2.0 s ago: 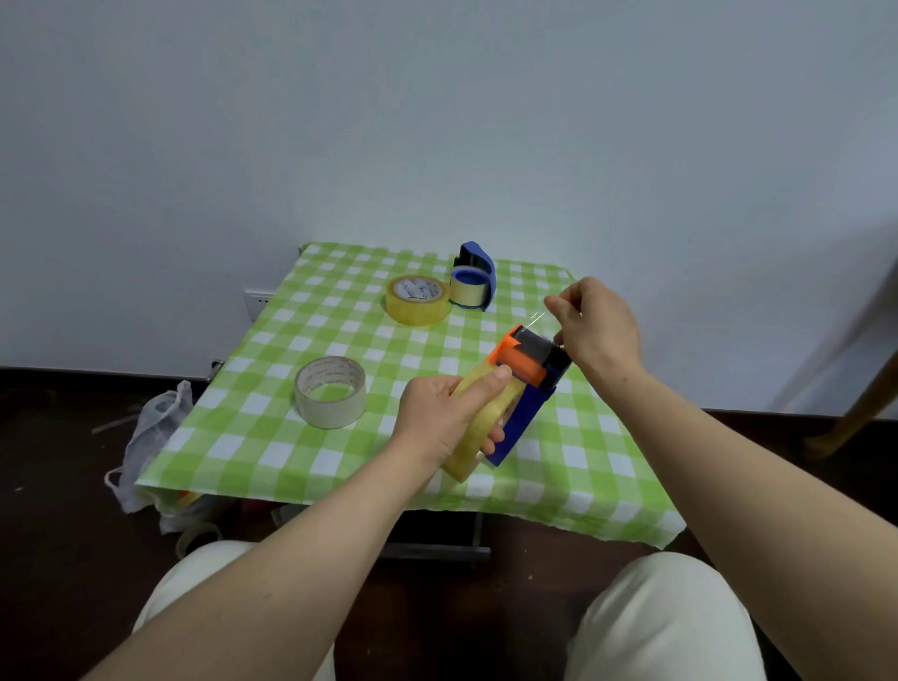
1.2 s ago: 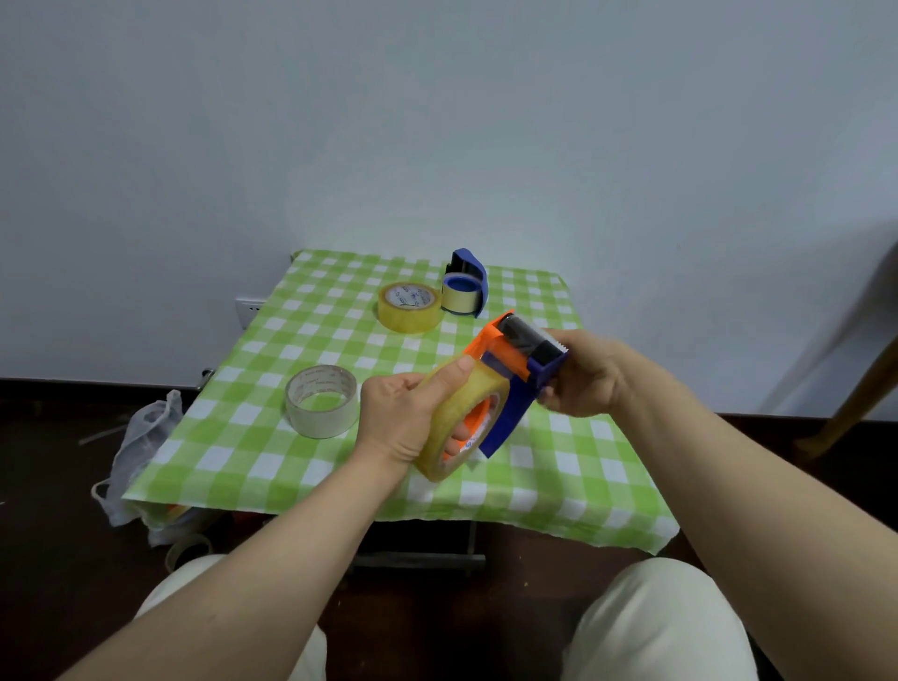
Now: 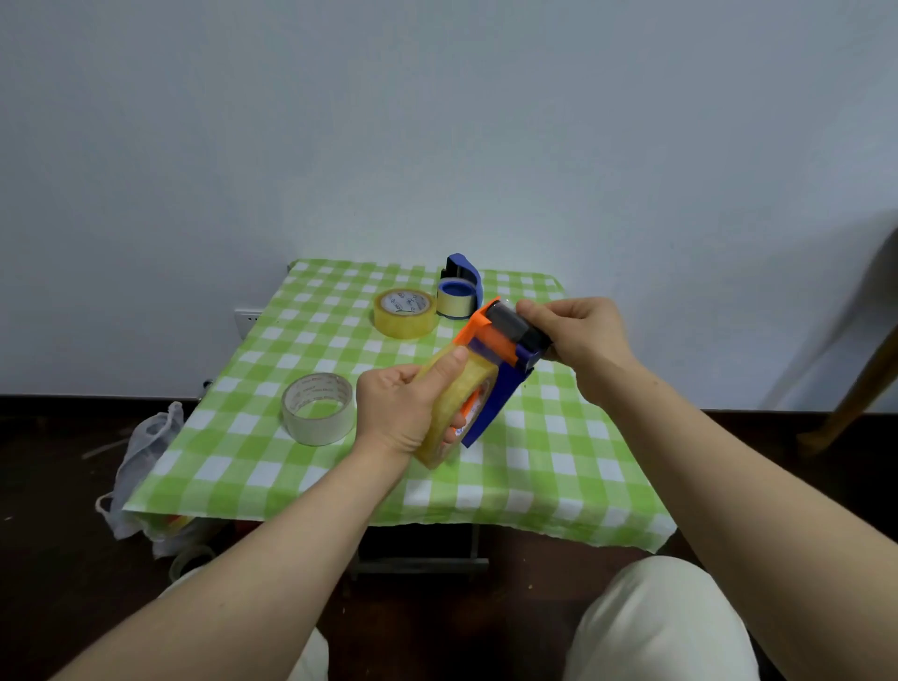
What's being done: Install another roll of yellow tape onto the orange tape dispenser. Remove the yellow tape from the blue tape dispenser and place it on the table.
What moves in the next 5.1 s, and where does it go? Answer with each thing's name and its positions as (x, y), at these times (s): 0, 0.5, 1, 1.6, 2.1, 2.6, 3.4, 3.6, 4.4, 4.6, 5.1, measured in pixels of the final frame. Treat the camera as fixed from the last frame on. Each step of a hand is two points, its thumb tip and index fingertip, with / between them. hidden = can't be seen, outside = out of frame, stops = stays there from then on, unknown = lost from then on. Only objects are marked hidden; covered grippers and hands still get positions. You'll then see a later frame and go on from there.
orange and navy tape dispenser: (494, 359) (492, 361) (498, 363) (479, 335) (420, 284) (345, 268) (323, 297) stops
yellow tape roll: (455, 406) (451, 406) (458, 406) (448, 387) (410, 329) (338, 298) (320, 320) stops
blue tape dispenser: (460, 285) (460, 285) (460, 285) (460, 285) (460, 285) (460, 285) (460, 285) (460, 285) (458, 281) (459, 283) (479, 284)
thin pale yellow tape roll: (455, 298) (455, 298) (455, 298) (455, 298) (455, 298) (455, 298) (455, 298) (455, 298) (454, 296) (454, 299) (475, 304)
left hand: (463, 347)/(460, 395) (459, 346)/(456, 394) (466, 347)/(463, 395) (443, 315)/(447, 368) (356, 272)/(404, 301) (279, 275)/(326, 302) (262, 291)/(284, 299) (265, 286)/(288, 291) (409, 285)/(412, 289) (412, 291)/(420, 294) (425, 293)/(427, 295)
right hand: (517, 300)/(516, 327) (516, 313)/(520, 335) (510, 300)/(513, 321) (524, 282)/(512, 314) (400, 378)/(403, 351) (346, 321)/(341, 306) (330, 331)/(320, 321) (323, 336)/(316, 320) (452, 304)/(458, 284) (457, 305)/(458, 299) (475, 316)/(481, 307)

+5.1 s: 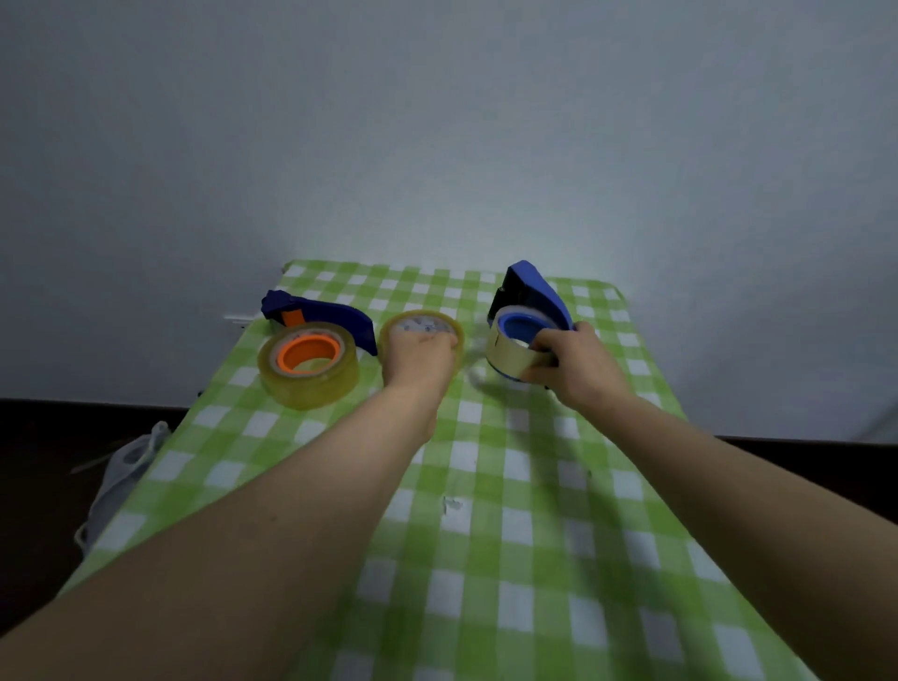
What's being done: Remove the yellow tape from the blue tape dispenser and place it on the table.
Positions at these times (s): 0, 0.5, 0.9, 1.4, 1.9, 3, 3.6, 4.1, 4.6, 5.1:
blue tape dispenser: (528, 317) (541, 510) (556, 570) (561, 547) (556, 552) (536, 567) (540, 563) (539, 566) (551, 574) (552, 564)
thin pale yellow tape roll: (521, 345) (528, 545) (545, 612) (548, 583) (545, 568) (260, 492) (252, 450) (239, 428) (330, 547) hidden
left hand: (451, 340)/(453, 341) (482, 546)/(495, 538) (516, 609)/(530, 534) (564, 615)/(561, 585) (555, 614)/(556, 570) (278, 510)/(298, 447) (252, 501)/(284, 485) (264, 458)/(264, 458) (338, 582)/(356, 537) (443, 456)/(432, 416)
right hand: (522, 368)/(530, 351) (557, 597)/(552, 551) (576, 650)/(542, 567) (589, 528)/(602, 571) (603, 513)/(572, 525) (538, 533)/(545, 463) (549, 519)/(571, 455) (551, 512)/(570, 467) (607, 537)/(590, 505) (535, 411)/(525, 378)

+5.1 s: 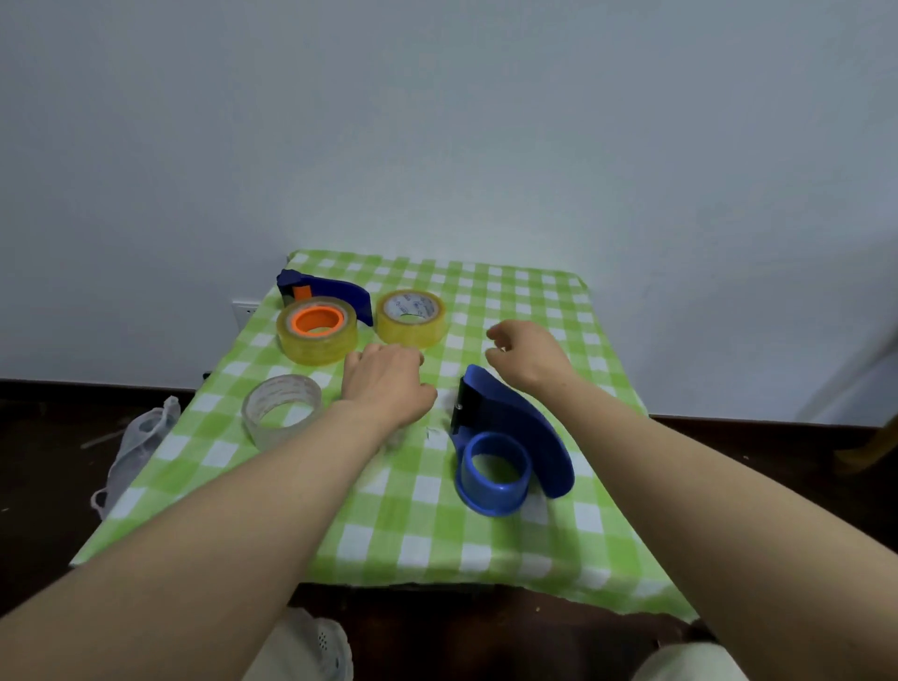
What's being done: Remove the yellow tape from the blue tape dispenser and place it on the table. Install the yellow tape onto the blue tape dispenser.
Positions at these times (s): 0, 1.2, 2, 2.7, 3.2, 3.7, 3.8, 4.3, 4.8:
blue tape dispenser: (502, 438) (502, 438) (502, 438) (502, 438) (500, 428) (489, 454) (489, 468) (491, 494) (497, 495)
yellow tape roll: (410, 317) (434, 295) (488, 451) (493, 470) (499, 468) (481, 448) (483, 459) (486, 480) (503, 481)
left hand: (424, 380)/(417, 356) (408, 327)/(405, 324) (436, 427)/(441, 448) (460, 473)/(452, 456) (458, 462)/(449, 463) (445, 437)/(457, 453) (439, 415)/(468, 456) (479, 438)/(493, 454) (505, 463)/(511, 455)
right hand: (493, 349)/(489, 329) (451, 315)/(445, 302) (499, 500)/(476, 457) (489, 510)/(482, 473) (524, 451)/(537, 435) (486, 465)/(507, 463) (488, 475)/(512, 476) (528, 453)/(526, 462) (505, 447)/(492, 459)

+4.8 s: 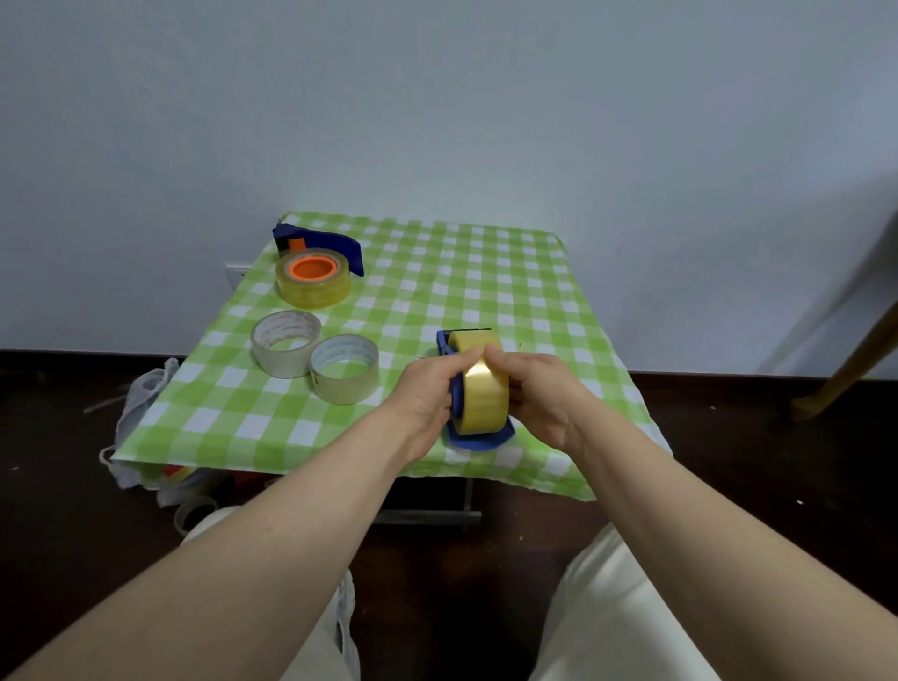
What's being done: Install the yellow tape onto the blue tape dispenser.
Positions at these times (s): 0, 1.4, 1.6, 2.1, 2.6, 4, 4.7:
left hand: (482, 363)/(488, 363) (500, 388)/(506, 377) (490, 390)/(503, 379) (483, 390)/(491, 390) (476, 387)/(488, 386) (485, 375)/(493, 383) (472, 375)/(487, 384)
right hand: (482, 353)/(472, 369) (500, 368)/(484, 358) (504, 391)/(488, 372) (494, 347)/(471, 359) (495, 348)/(475, 358) (501, 368)/(470, 365) (495, 361)/(463, 368)

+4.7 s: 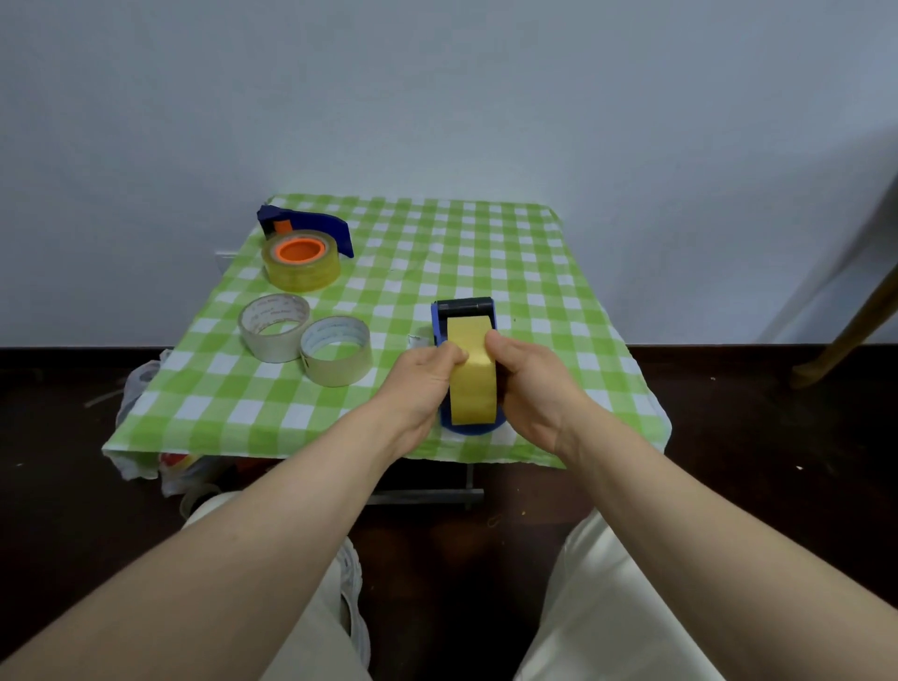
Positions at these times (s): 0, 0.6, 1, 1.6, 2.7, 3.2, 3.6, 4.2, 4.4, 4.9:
left hand: (463, 351)/(478, 359) (472, 362)/(488, 367) (476, 342)/(482, 358) (479, 354)/(491, 361) (463, 348)/(477, 360) (468, 349)/(478, 359) (462, 341)/(472, 352) (497, 369)/(504, 352) stops
right hand: (486, 335)/(454, 344) (494, 329)/(470, 349) (491, 356)/(470, 355) (496, 357)/(477, 352) (478, 418)/(485, 385) (464, 393)/(485, 366) (456, 399)/(483, 365) (490, 343)/(488, 328) (495, 342)/(489, 335) (493, 339)/(497, 329)

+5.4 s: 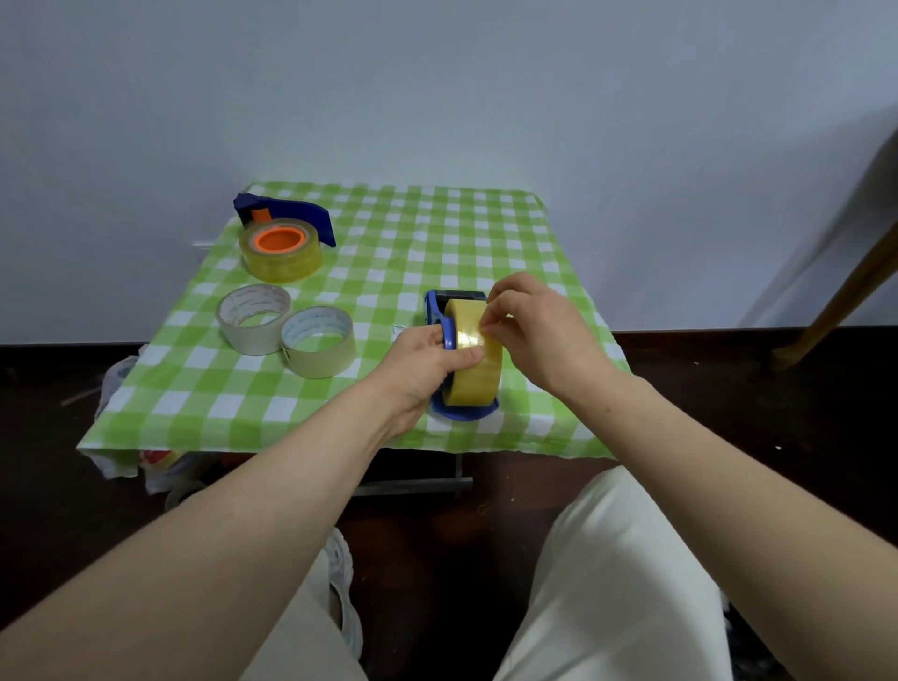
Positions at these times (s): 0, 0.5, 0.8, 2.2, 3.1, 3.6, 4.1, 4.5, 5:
left hand: (484, 352)/(486, 338) (480, 345)/(481, 333) (486, 346)/(488, 339) (484, 348)/(484, 339) (483, 347)/(482, 333) (483, 348)/(482, 333) (497, 369)/(485, 348) (500, 384)/(481, 350) (507, 398)/(483, 342)
right hand: (488, 319)/(486, 318) (495, 319)/(486, 325) (478, 305)/(471, 307) (489, 313)/(480, 317) (470, 292)/(462, 297) (473, 306)/(475, 303) (482, 285)/(486, 290) (509, 297)/(507, 308) (504, 289)/(500, 306)

